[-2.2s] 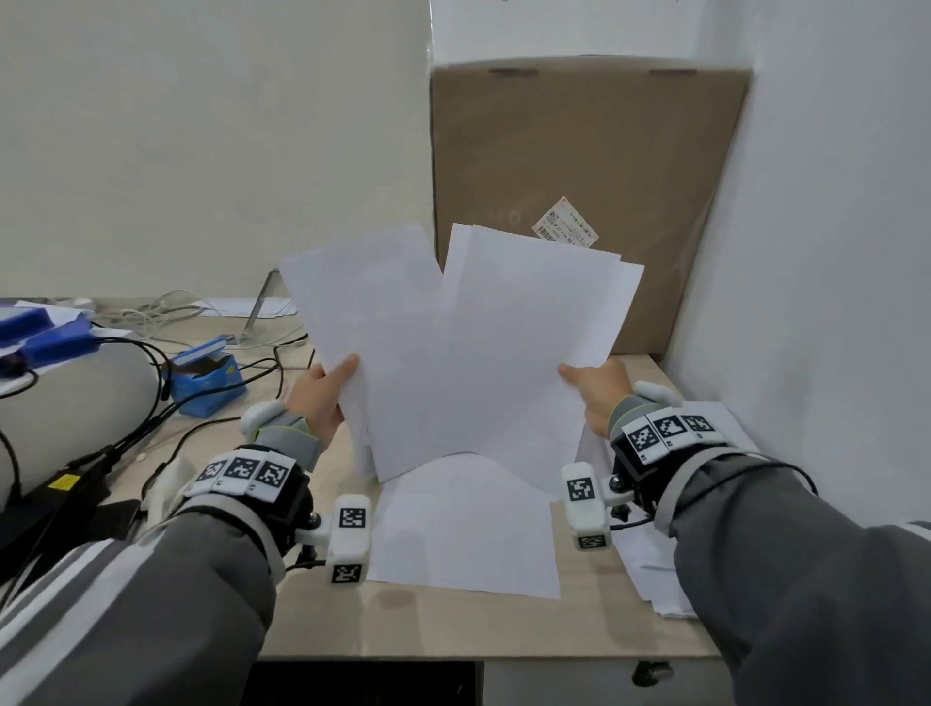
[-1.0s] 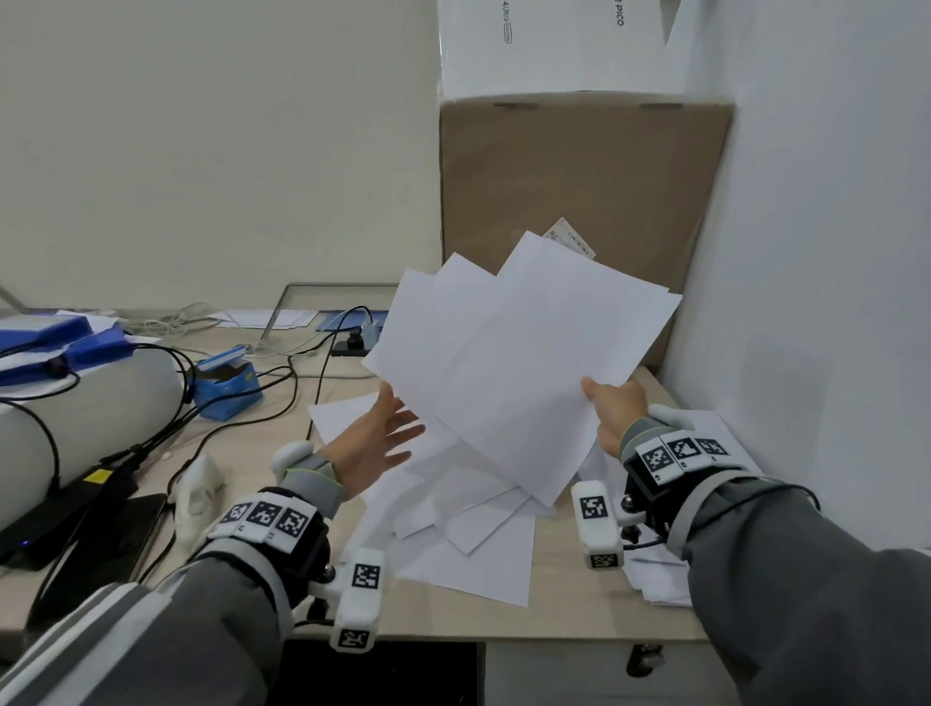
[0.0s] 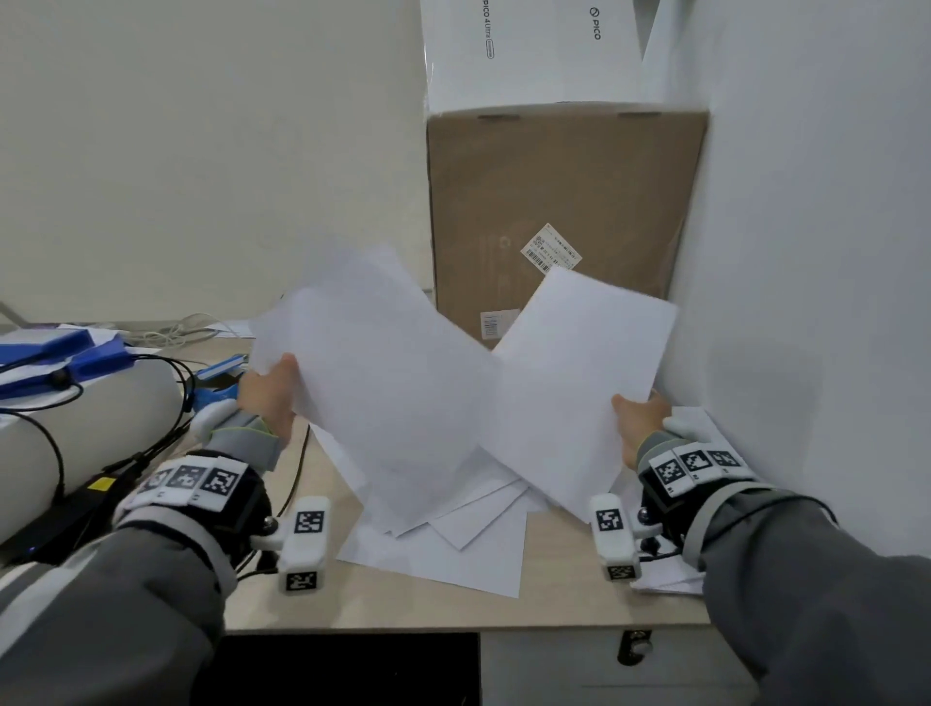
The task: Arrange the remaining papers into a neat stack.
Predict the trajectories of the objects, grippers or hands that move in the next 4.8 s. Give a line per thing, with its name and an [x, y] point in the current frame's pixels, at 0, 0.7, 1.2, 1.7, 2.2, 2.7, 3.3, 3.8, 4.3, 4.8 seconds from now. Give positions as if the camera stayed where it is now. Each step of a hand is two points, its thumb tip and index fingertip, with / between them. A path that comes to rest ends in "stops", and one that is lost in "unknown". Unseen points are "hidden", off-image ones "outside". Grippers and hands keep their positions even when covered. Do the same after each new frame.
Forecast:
bunch of white paper sheets: [465, 393] [460, 453] [418, 464] [427, 467] [429, 468] [442, 371] [441, 357] [444, 370] [436, 385] [438, 386]
left hand: [295, 356]/[289, 358] [368, 394]/[378, 409] [367, 461]/[345, 448] [375, 457]/[360, 448] [382, 444]/[364, 449] [398, 392]/[399, 386] [404, 358]/[401, 336] [411, 383]/[410, 363] [414, 433]/[410, 410] [422, 461]/[418, 439]
right hand: [621, 396]/[623, 391] [524, 417]/[524, 410] [489, 447]/[518, 421] [501, 487]/[518, 449] [496, 497]/[518, 461] [490, 394]/[509, 377] [487, 352]/[486, 341] [486, 391]/[483, 379] [480, 450]/[477, 432] [477, 468]/[484, 453]

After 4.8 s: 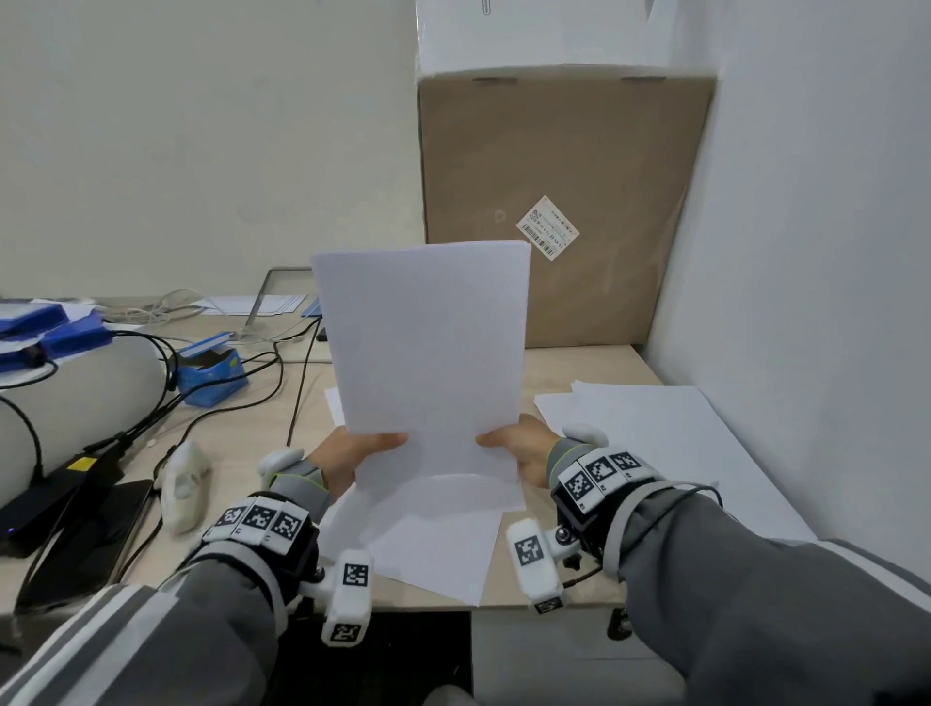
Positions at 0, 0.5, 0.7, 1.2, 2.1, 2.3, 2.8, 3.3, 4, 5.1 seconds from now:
bunch of white paper sheets: [429, 364] [561, 344] [622, 413] [665, 471] [669, 437] [669, 437] [669, 437] [669, 437] hidden hidden
loose white paper sheets: [425, 531] [425, 531] [425, 531] [425, 531] [441, 467] [439, 463] [425, 481] [448, 490] [464, 364] [442, 325]
left hand: [412, 441]/[409, 419] [521, 431]/[526, 413] [581, 464]/[582, 445] [597, 476]/[549, 454] [397, 438]/[374, 456] [394, 427]/[367, 451] [357, 481]/[353, 477] [409, 454]/[384, 473] [403, 379]/[412, 363] [411, 359]/[406, 332]
right hand: [469, 447]/[477, 433] [617, 414]/[620, 400] [692, 438]/[684, 430] [680, 518]/[683, 511] [485, 499]/[506, 488] [490, 498]/[512, 485] [496, 469]/[517, 442] [501, 472]/[518, 451] [511, 386]/[511, 373] [492, 370]/[496, 354]

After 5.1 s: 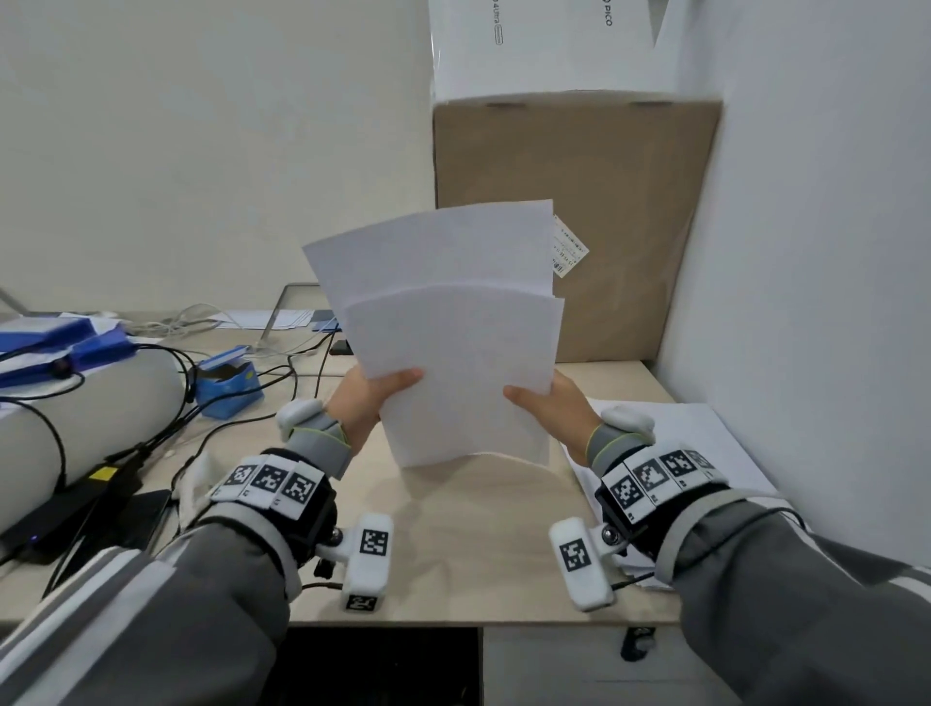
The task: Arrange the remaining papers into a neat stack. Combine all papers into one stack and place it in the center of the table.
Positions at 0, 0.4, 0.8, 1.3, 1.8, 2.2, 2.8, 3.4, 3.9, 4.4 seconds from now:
loose white paper sheets: [458, 342] [461, 372] [455, 373] [566, 376] [677, 482] [679, 481] hidden hidden hidden hidden
stack of white paper: [684, 459] [684, 459] [684, 459] [684, 459] [684, 459] [706, 501] [715, 495] [704, 488] [642, 393] [585, 386]
left hand: [425, 375]/[420, 348] [429, 376]/[420, 361] [429, 396]/[413, 390] [528, 419]/[526, 405] [636, 477]/[603, 473] [639, 468]/[612, 476] [661, 454]/[630, 459] [633, 486]/[623, 482] [575, 425]/[571, 398] [541, 367]/[529, 337]
right hand: [504, 386]/[507, 370] [495, 380]/[510, 364] [497, 418]/[501, 409] [648, 422]/[639, 415] [735, 526]/[730, 498] [734, 534]/[725, 497] [732, 532]/[726, 496] [730, 530]/[724, 495] [691, 418]/[686, 412] [609, 381]/[608, 362]

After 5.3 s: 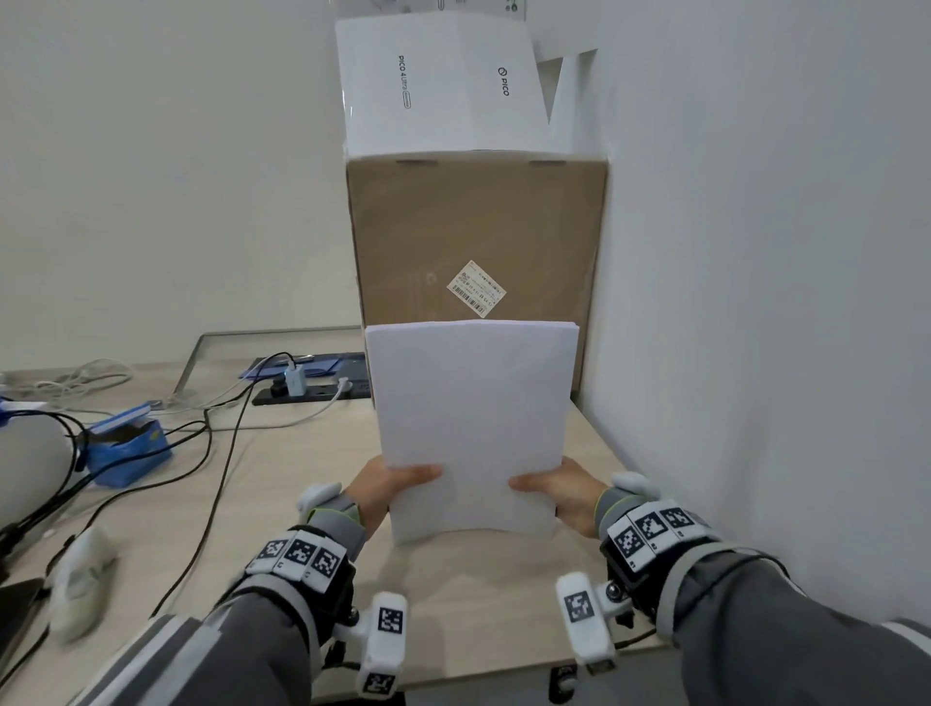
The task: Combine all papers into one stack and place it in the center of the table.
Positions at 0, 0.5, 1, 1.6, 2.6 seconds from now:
stack of white paper: [471, 428] [467, 421] [478, 462] [462, 456] [462, 451]
left hand: [447, 470]/[439, 448] [443, 485]/[431, 472] [432, 506]/[435, 509] [418, 489]/[419, 491] [414, 454]/[419, 463]
right hand: [506, 482]/[505, 462] [509, 505]/[510, 491] [538, 506]/[533, 502] [518, 481]/[525, 482] [526, 435]/[518, 449]

